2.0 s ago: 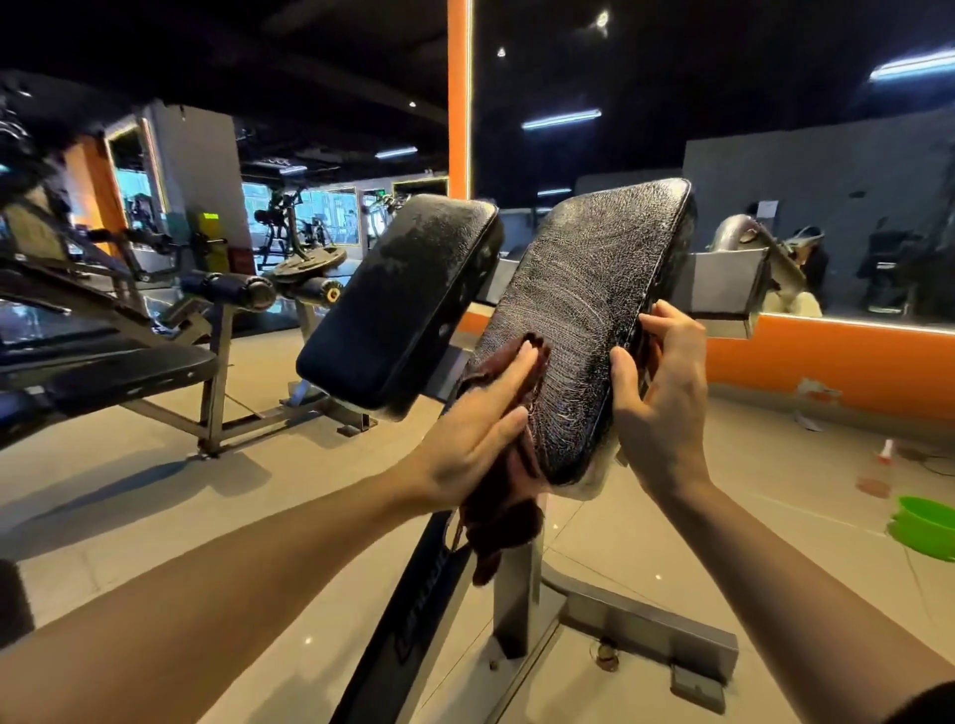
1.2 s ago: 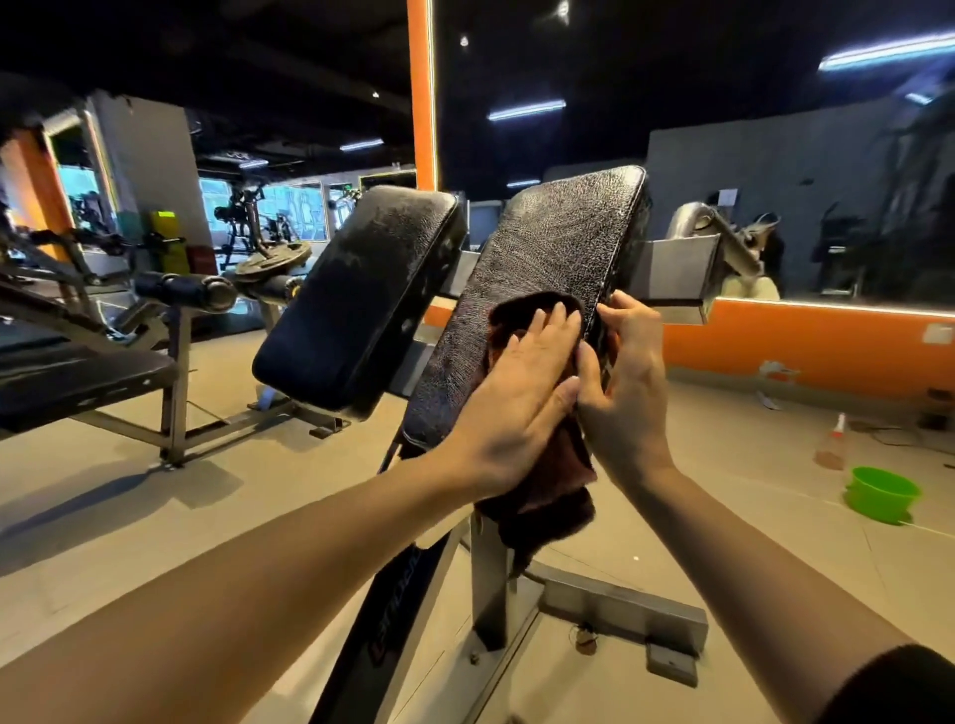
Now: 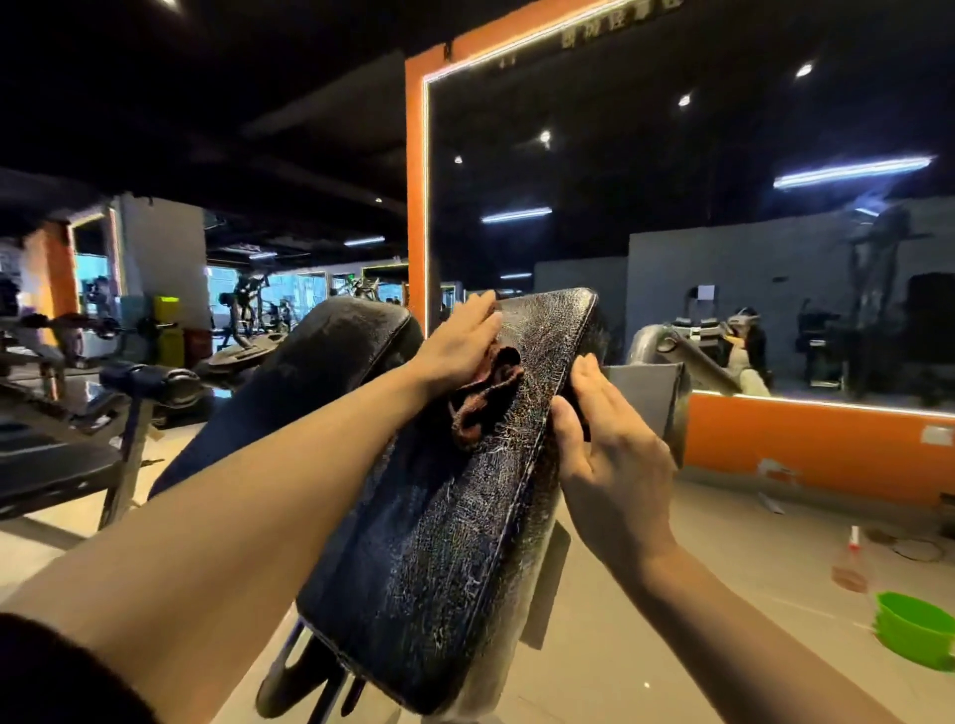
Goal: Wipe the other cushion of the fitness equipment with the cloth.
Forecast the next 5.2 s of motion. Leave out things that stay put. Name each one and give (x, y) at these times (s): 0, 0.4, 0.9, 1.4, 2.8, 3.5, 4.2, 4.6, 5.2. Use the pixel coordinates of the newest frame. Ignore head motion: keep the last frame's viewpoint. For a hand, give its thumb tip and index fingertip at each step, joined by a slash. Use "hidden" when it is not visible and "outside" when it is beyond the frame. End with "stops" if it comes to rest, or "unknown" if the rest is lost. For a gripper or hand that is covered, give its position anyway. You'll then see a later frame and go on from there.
dark maroon cloth: (483, 391) (572, 396) (517, 423) (392, 471) (404, 436) (404, 383) (309, 426) (358, 368) (351, 410)
left hand: (493, 320)/(489, 297) (586, 332)/(599, 281) (500, 322)/(506, 330) (388, 392)/(407, 375) (365, 605)/(339, 499) (361, 583)/(332, 488) (293, 538)/(282, 492) (270, 489)/(263, 441) (258, 511)/(261, 454)
right hand: (563, 396)/(573, 356) (596, 422)/(567, 432) (470, 474)/(527, 385) (359, 454)/(409, 345) (425, 426)/(378, 409) (415, 387)/(381, 362) (337, 432)/(289, 396) (339, 386)/(373, 367) (360, 408)/(360, 383)

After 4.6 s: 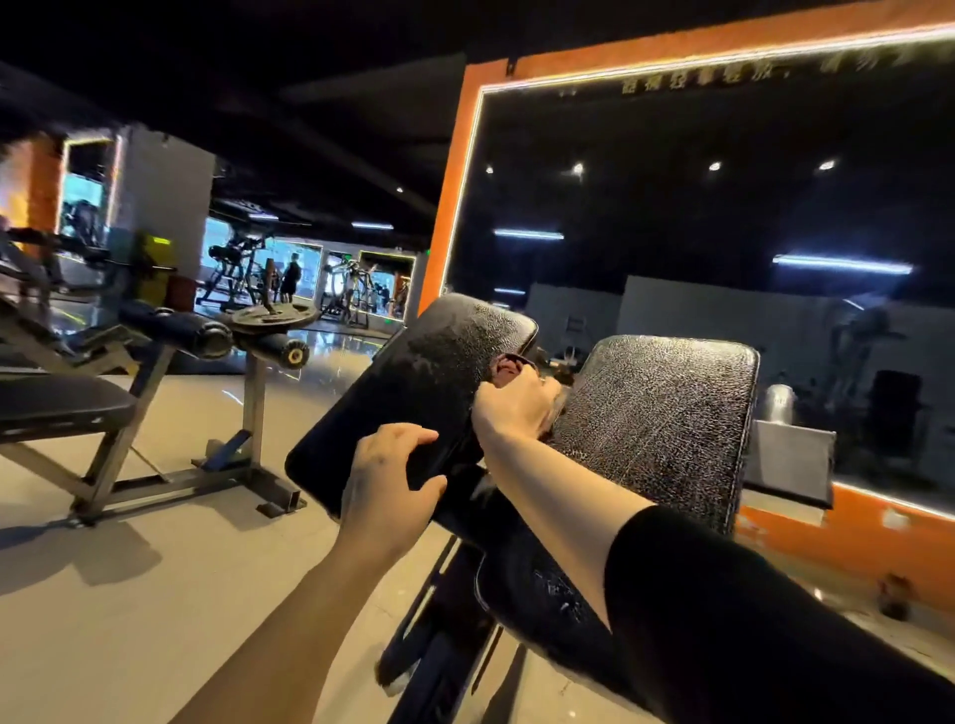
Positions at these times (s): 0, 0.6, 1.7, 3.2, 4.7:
dark maroon cloth: (509, 373) (488, 410) (480, 385) (540, 349) (437, 502)
left hand: (440, 471)/(434, 425) (420, 489)/(425, 437) (427, 465)/(431, 410) (534, 375)/(556, 353) (408, 540)/(443, 514)
right hand: (494, 387)/(517, 374) (502, 409)/(497, 386) (472, 413)/(491, 371) (611, 468)/(586, 399) (585, 520)/(579, 423)

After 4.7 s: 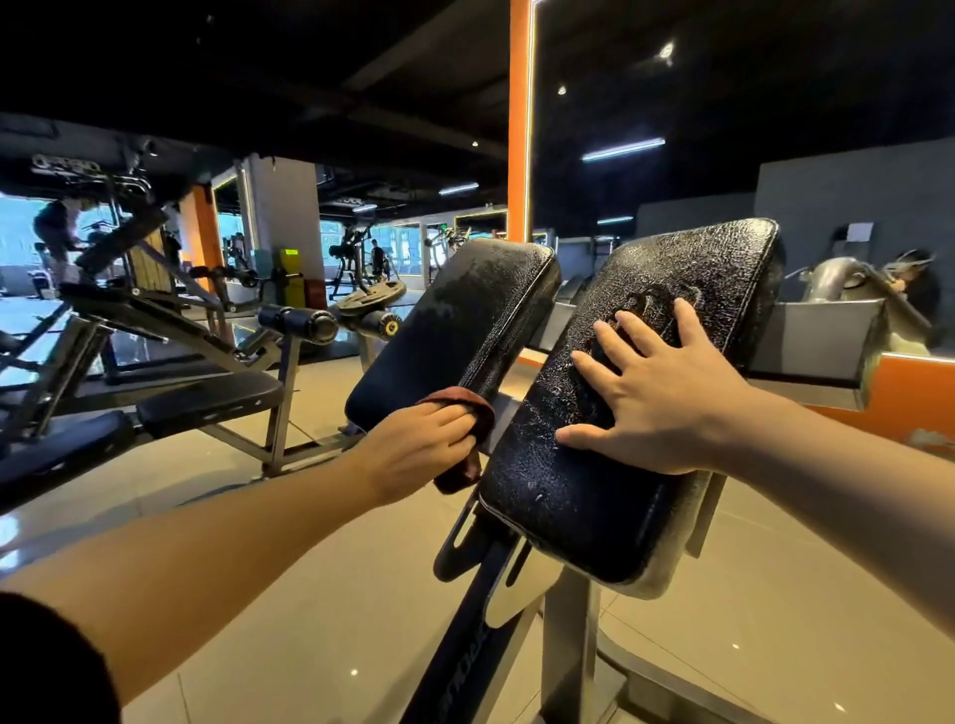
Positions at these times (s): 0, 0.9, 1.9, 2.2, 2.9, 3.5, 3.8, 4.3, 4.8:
dark maroon cloth: (461, 430) (548, 261) (440, 418) (431, 410) (540, 321) (569, 285) (560, 291) (563, 283) hidden
left hand: (438, 463)/(468, 439) (562, 293)/(571, 272) (471, 408)/(441, 335) (460, 388)/(442, 341) (535, 320)/(554, 268) (567, 299)/(578, 263) (532, 312)/(534, 312) (543, 290)/(552, 277) (561, 279)/(567, 272)
right hand: (551, 425)/(562, 337) (604, 320)/(612, 258) (460, 392)/(444, 362) (483, 363)/(476, 354) (603, 314)/(620, 310) (599, 320)/(607, 300) (599, 321)/(608, 298) (597, 322)/(606, 292) (596, 330)/(609, 303)

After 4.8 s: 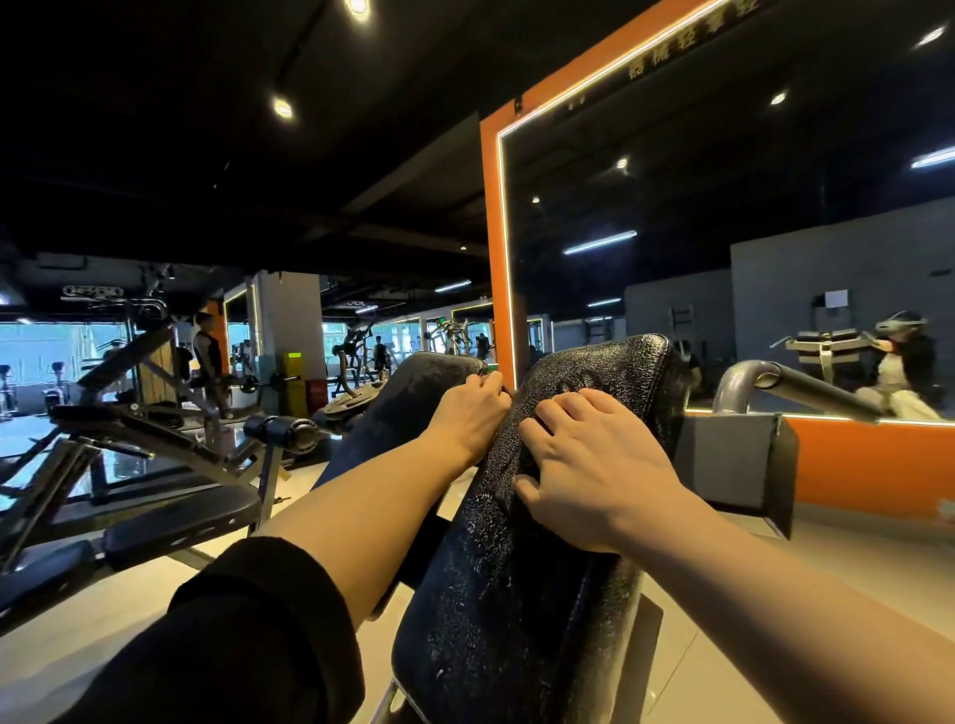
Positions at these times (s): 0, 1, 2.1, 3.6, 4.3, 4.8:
dark maroon cloth: hidden hidden (438, 538) (422, 562) (388, 619) (445, 477)
left hand: (494, 393)/(502, 384) (500, 389)/(506, 384) (434, 537)/(436, 513) (402, 610)/(407, 585) (375, 638)/(390, 599) (419, 491)/(425, 473)
right hand: (497, 462)/(519, 427) (496, 465)/(522, 426) (496, 469)/(521, 420) (488, 480)/(504, 420) stops

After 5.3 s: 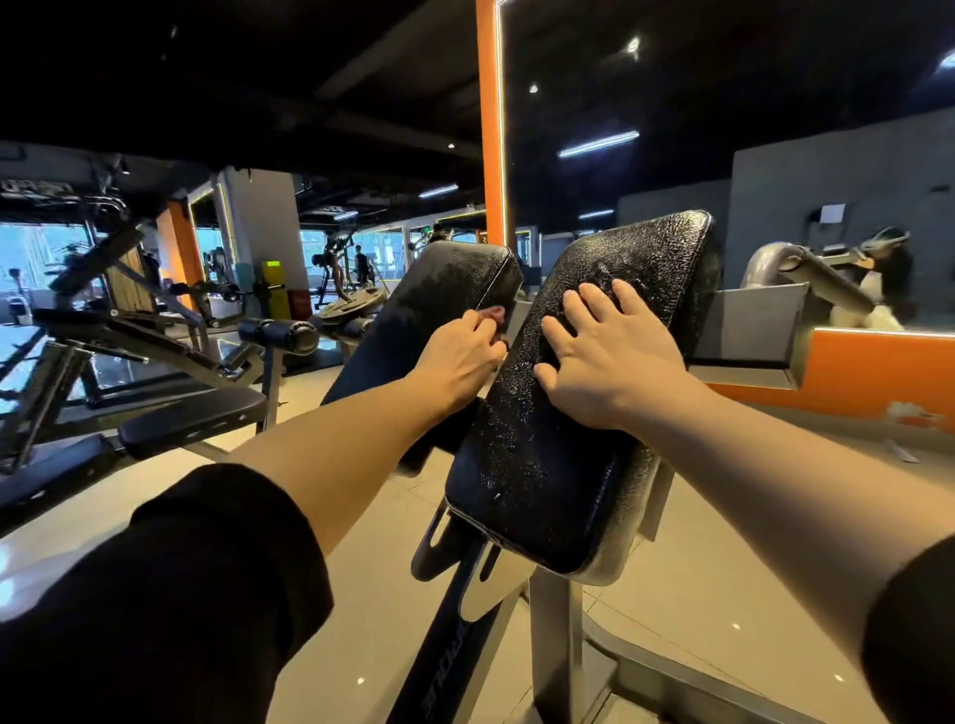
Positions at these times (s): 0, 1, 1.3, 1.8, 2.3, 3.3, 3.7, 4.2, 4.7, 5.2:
dark maroon cloth: (491, 319) (489, 312) (479, 340) (462, 389) (445, 439) (485, 329) (475, 366) (493, 291) (466, 398) (480, 318)
left hand: (496, 348)/(496, 337) (478, 346)/(482, 339) (469, 407)/(471, 397) (455, 425)/(461, 416) (446, 444)/(453, 438) (465, 354)/(474, 317) (472, 413)/(481, 385) (475, 296)/(475, 282) (456, 415)/(472, 389) (477, 346)/(474, 324)
right hand: (530, 355)/(542, 300) (528, 356)/(542, 300) (528, 356)/(542, 299) (528, 359)/(542, 301) (527, 357)/(543, 301) (513, 358)/(537, 321) stops

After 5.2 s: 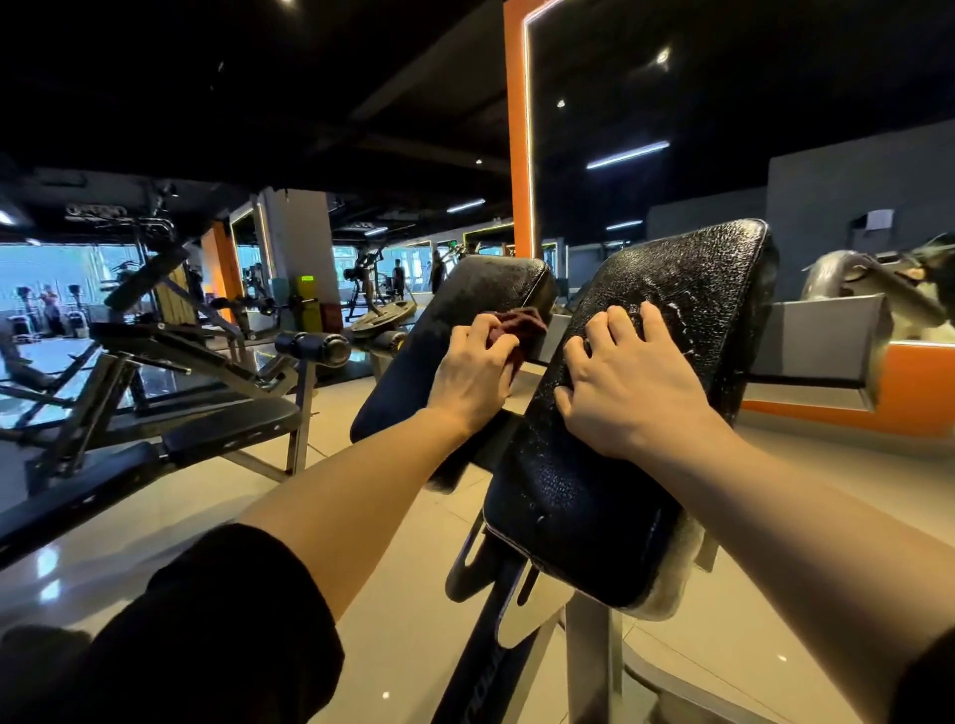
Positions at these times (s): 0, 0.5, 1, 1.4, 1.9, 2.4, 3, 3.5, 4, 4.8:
dark maroon cloth: (516, 333) (501, 319) (514, 372) (519, 377) (458, 459) (530, 310) (517, 379) (521, 316) (485, 425) (476, 365)
left hand: (513, 361)/(510, 339) (490, 339)/(491, 309) (520, 393)/(529, 381) (508, 407)/(514, 395) (432, 480)/(455, 443) (519, 329)/(517, 295) (504, 398)/(524, 358) (504, 333)/(506, 297) (484, 445)/(482, 412) (418, 458)/(406, 406)
right hand: (553, 377)/(577, 336) (551, 379)/(575, 336) (550, 377)/(576, 336) (552, 381)/(578, 337) (555, 383)/(580, 341) (550, 378)/(571, 332) (551, 381)/(577, 337) (549, 382)/(575, 336) (551, 383)/(579, 344) (477, 386)/(468, 335)

